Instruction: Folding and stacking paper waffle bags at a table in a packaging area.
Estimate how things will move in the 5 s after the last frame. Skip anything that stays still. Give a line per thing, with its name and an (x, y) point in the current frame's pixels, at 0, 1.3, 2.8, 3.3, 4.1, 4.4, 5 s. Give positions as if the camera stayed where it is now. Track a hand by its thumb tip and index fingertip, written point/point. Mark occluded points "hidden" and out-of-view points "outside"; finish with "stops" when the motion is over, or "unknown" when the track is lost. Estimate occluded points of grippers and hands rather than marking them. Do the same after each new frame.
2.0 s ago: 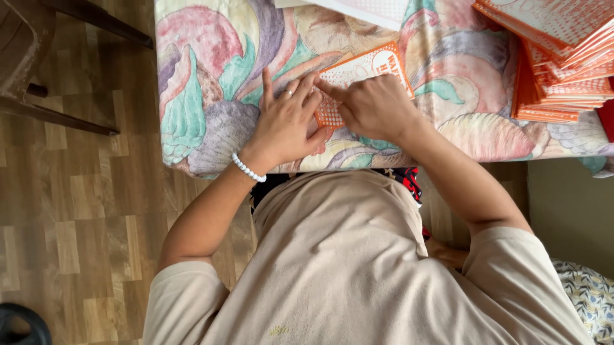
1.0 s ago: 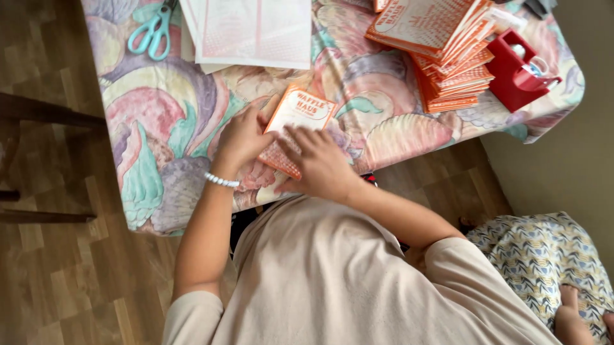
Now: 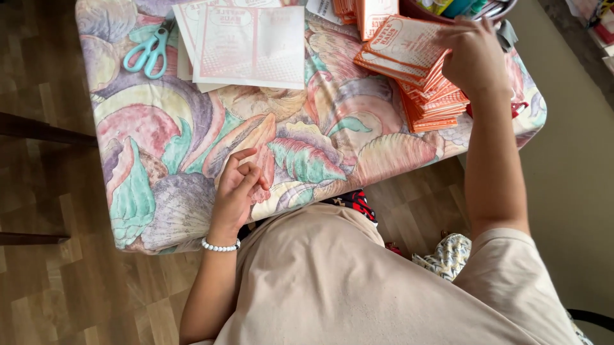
printed waffle bag paper sheet: (251, 45) (225, 41) (234, 19) (236, 15) (277, 130) stops
left hand: (259, 169)/(257, 152) (237, 69)/(236, 76) (235, 55)/(243, 55) (235, 36)/(228, 10) (254, 116)/(253, 126) (248, 113)/(240, 129) (235, 116)/(236, 111)
right hand: (457, 56)/(432, 43) (256, 36)/(252, 35) (263, 33)/(284, 44) (254, 39)/(281, 45) (312, 141)/(360, 80) (310, 107)/(326, 98) (314, 109)/(326, 91)

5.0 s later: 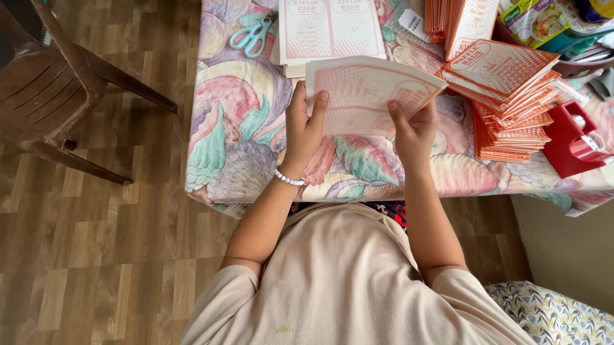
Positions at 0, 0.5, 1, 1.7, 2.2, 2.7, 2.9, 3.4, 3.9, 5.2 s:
printed waffle bag paper sheet: (366, 99) (366, 99) (364, 118) (356, 107) (352, 107) (351, 107) (352, 106) (353, 119) (354, 153) (352, 149)
left hand: (324, 88)/(324, 85) (319, 97)/(321, 95) (354, 96)/(360, 94) (304, 95)/(302, 89) (305, 100)/(307, 95) (305, 100)/(306, 110) (305, 99)/(305, 110) (306, 109)/(308, 113) (314, 116)/(316, 108) (312, 116)/(322, 114)
right hand: (391, 101)/(407, 87) (395, 105)/(414, 82) (381, 107)/(423, 61) (394, 98)/(400, 97) (394, 105)/(408, 83) (393, 99)/(428, 72) (382, 84)/(385, 71) (382, 83)/(382, 86) (361, 106)/(358, 108) (385, 116)/(362, 110)

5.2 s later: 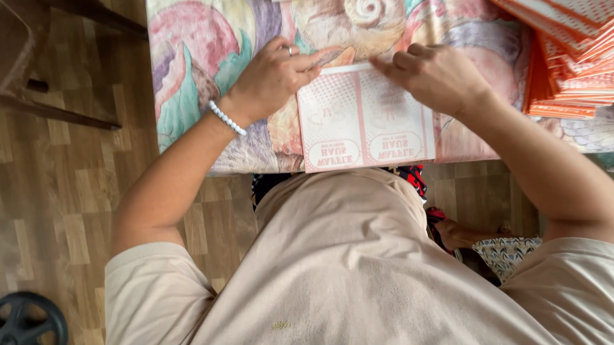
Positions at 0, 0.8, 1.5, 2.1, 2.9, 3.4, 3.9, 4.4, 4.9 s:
left hand: (310, 73)/(323, 69) (306, 62)/(304, 75) (327, 99)/(347, 71) (332, 110)/(344, 75) (362, 112)/(353, 63) (367, 99)/(365, 64) (371, 99)/(379, 59) stops
right hand: (409, 68)/(378, 59) (391, 75)/(349, 65) (392, 76)/(358, 66) (394, 77)/(368, 65) (413, 72)/(387, 62) (421, 70)/(395, 59) (420, 69)/(405, 61) (422, 63)/(415, 65) (421, 68)/(400, 58)

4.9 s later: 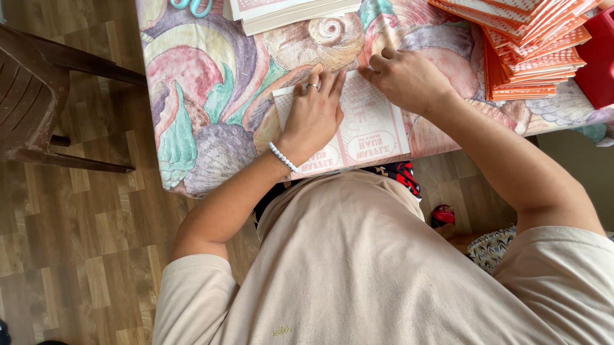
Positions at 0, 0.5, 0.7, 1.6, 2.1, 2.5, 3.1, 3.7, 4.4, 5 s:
printed waffle bag paper sheet: (343, 122) (345, 121) (344, 121) (340, 125) (336, 83) (330, 100) (339, 140) (330, 123) stops
left hand: (340, 106)/(342, 70) (341, 104)/(343, 71) (339, 102)/(342, 70) (343, 84)/(345, 78) (284, 75)/(285, 63) (270, 100)/(277, 121) (293, 121)/(291, 145) (272, 111)/(272, 90) (274, 109)/(272, 87) (258, 109)/(268, 90)
right hand: (382, 74)/(362, 68) (375, 76)/(362, 68) (390, 73)/(380, 66) (439, 94)/(444, 69) (376, 70)/(399, 7) (358, 70)/(378, 33) (308, 77)/(316, 34) (275, 78)/(274, 77) (282, 81)/(271, 79) (287, 81)/(276, 88)

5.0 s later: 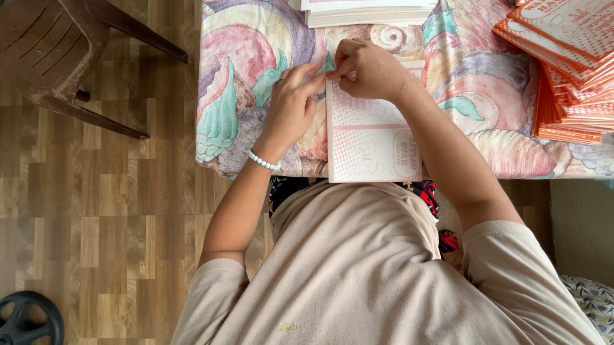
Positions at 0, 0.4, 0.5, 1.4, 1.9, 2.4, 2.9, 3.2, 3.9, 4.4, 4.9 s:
left hand: (310, 98)/(324, 82) (319, 97)/(329, 72) (319, 98)/(330, 72) (328, 96)/(333, 77) (336, 96)/(338, 74) (348, 102)/(340, 86) (355, 101)/(359, 70) (365, 97)/(369, 71) (367, 96)/(374, 68) stops
right hand: (342, 77)/(329, 82) (345, 75)/(333, 84) (346, 74)/(334, 80) (365, 77)/(364, 78) (378, 78)/(373, 75) (387, 75)/(394, 82) (399, 76)/(394, 81) (390, 76)/(382, 72) (412, 74)/(413, 80) (413, 73)/(416, 81) (447, 79)/(419, 75)

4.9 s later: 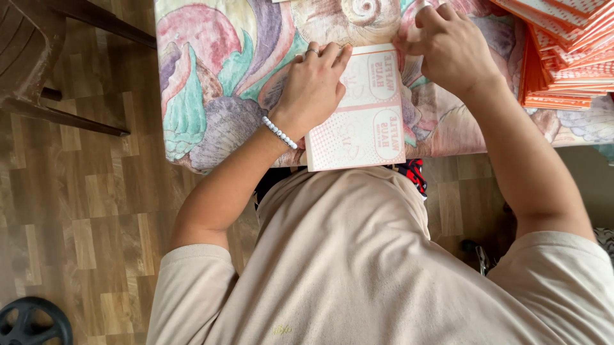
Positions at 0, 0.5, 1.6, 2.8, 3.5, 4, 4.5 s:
printed waffle bag paper sheet: (354, 107) (353, 110) (409, 98) (381, 133) (388, 139) (369, 158) (348, 154)
left hand: (341, 80)/(348, 46) (328, 69)/(328, 60) (340, 101)/(342, 93) (347, 94)/(353, 56) (360, 145)/(359, 120) (341, 133)/(325, 79) (340, 116)/(307, 46)
right hand: (428, 50)/(398, 48) (406, 87)/(430, 45) (435, 95)/(453, 93) (373, 127)/(396, 43) (390, 130)/(415, 64) (396, 138)/(409, 128) (379, 175)/(388, 162)

